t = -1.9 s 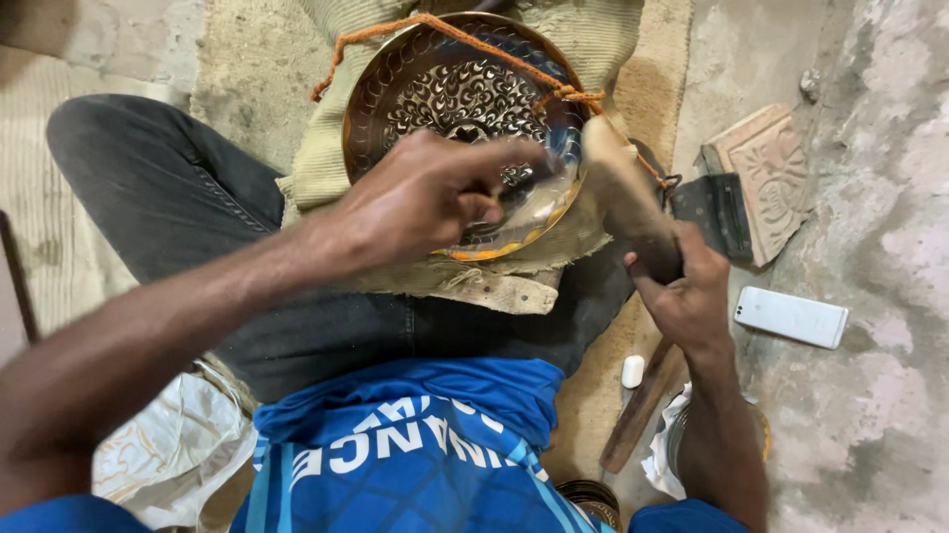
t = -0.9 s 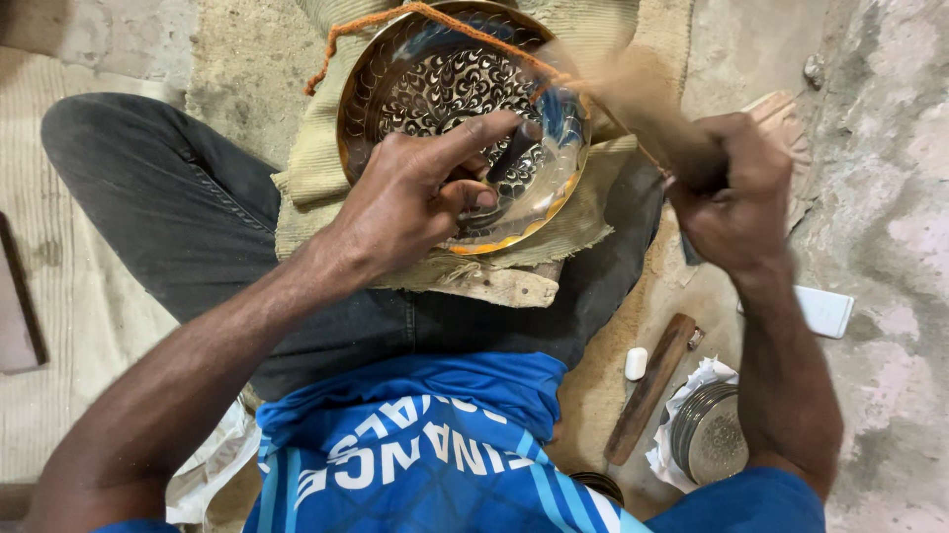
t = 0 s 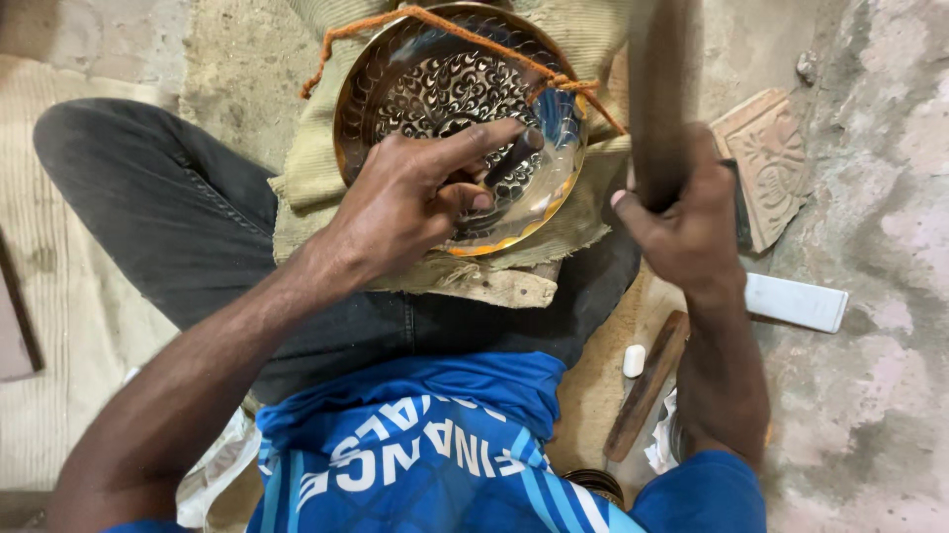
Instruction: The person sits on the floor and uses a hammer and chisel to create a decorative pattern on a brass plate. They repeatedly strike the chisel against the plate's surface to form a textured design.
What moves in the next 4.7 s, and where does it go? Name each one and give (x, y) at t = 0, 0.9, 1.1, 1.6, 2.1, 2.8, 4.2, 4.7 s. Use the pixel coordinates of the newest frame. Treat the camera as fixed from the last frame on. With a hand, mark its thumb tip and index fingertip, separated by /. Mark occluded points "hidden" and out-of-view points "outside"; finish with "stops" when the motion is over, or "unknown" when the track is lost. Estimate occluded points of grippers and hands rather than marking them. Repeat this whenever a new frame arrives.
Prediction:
wooden mallet stick: (663, 92) (575, 133) (579, 147) (639, 99) (537, 114) (536, 112) (699, 63) (673, 70)
dark metal chisel: (510, 160) (513, 172) (510, 169) (482, 158) (477, 163) (481, 163) (497, 150) (504, 146)
left hand: (475, 188)/(516, 121) (487, 199)/(521, 138) (491, 204)/(517, 130) (480, 191)/(486, 120) (445, 191)/(473, 114) (443, 185)/(486, 110) (477, 183)/(510, 110) (474, 188)/(502, 113)
right hand: (632, 198)/(634, 155) (619, 188)/(634, 171) (618, 222)/(633, 210) (649, 207)/(694, 157) (634, 190)/(657, 86) (626, 209)/(650, 101) (689, 172)/(751, 57) (667, 185)/(702, 85)

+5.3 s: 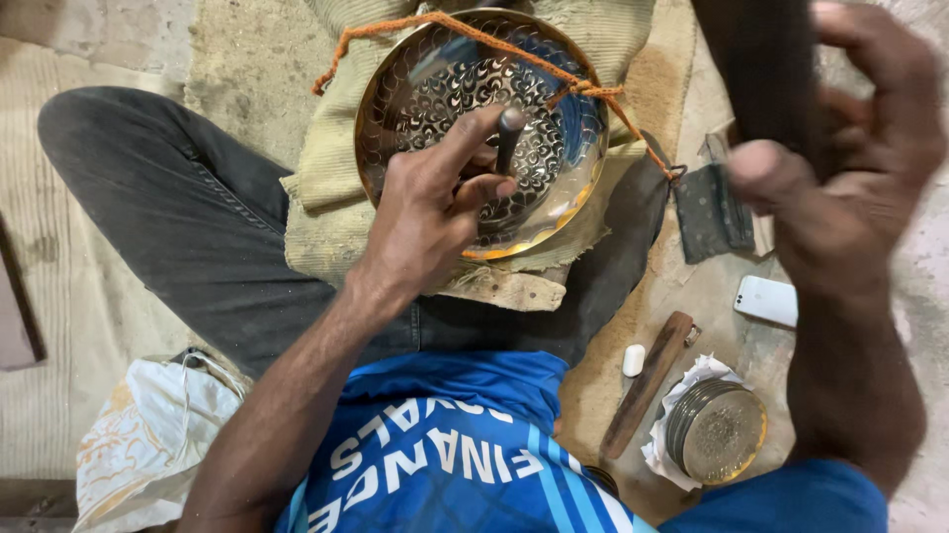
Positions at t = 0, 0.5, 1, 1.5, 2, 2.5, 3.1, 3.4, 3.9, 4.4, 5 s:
wooden mallet stick: (753, 52) (671, 75) (605, 104) (578, 116) (583, 117) (720, 41) (587, 78) (791, 32) (743, 29) (587, 70) (621, 34)
dark metal chisel: (506, 147) (508, 144) (513, 144) (516, 153) (508, 154) (483, 147) (476, 160) (472, 147) stops
left hand: (491, 176)/(517, 109) (486, 177)/(512, 103) (486, 175)/(519, 93) (498, 179)/(522, 115) (515, 173)/(514, 150) (487, 174)/(488, 114) (490, 173)/(479, 126) (477, 168)/(478, 120) (479, 168)/(476, 111) (470, 173)/(476, 111) (484, 176)/(485, 115)
right hand: (712, 151)/(786, 26) (704, 183)/(738, 90) (681, 202)/(700, 107) (683, 209)/(713, 104) (684, 231)/(709, 141) (722, 117)/(762, 98) (791, 79)/(783, 66) (742, 62)/(758, 64) (762, 70)/(758, 47) (773, 93)/(777, 62) (787, 110)/(774, 68)

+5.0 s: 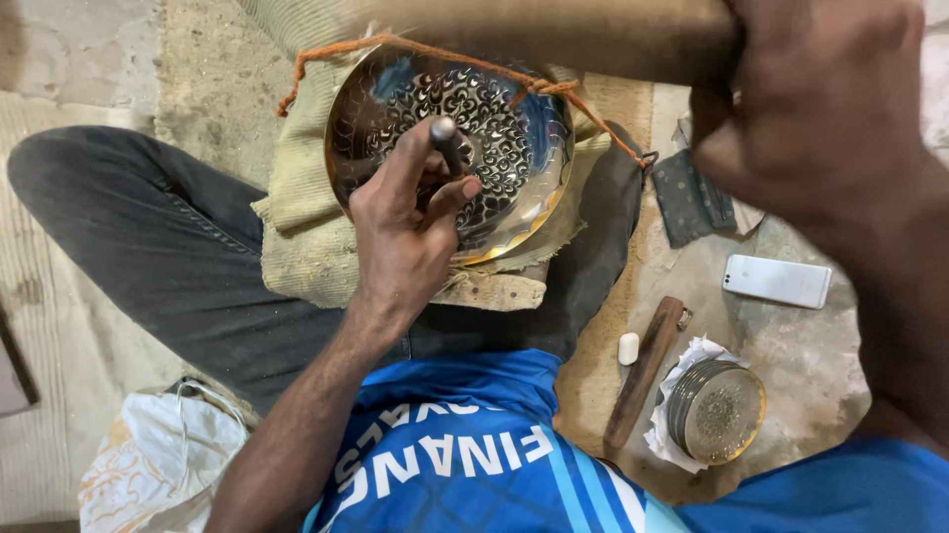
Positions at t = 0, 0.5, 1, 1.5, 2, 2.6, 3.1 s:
wooden mallet stick: (578, 30) (703, 126) (645, 251) (614, 247) (623, 225) (626, 233) (641, 236)
dark metal chisel: (451, 152) (524, 172) (524, 207) (528, 196) (537, 191) (542, 194) (548, 195)
left hand: (460, 180)/(453, 121) (490, 191)/(557, 148) (489, 217)/(560, 193) (486, 217)/(559, 180) (495, 213)/(567, 168) (494, 211)/(567, 169) (494, 205)/(583, 172)
right hand: (746, 90)/(728, 51) (639, 208)/(668, 192) (577, 313)/(605, 290) (587, 303)/(628, 270) (603, 281)/(641, 254) (613, 293)/(648, 268) (613, 300)/(651, 278)

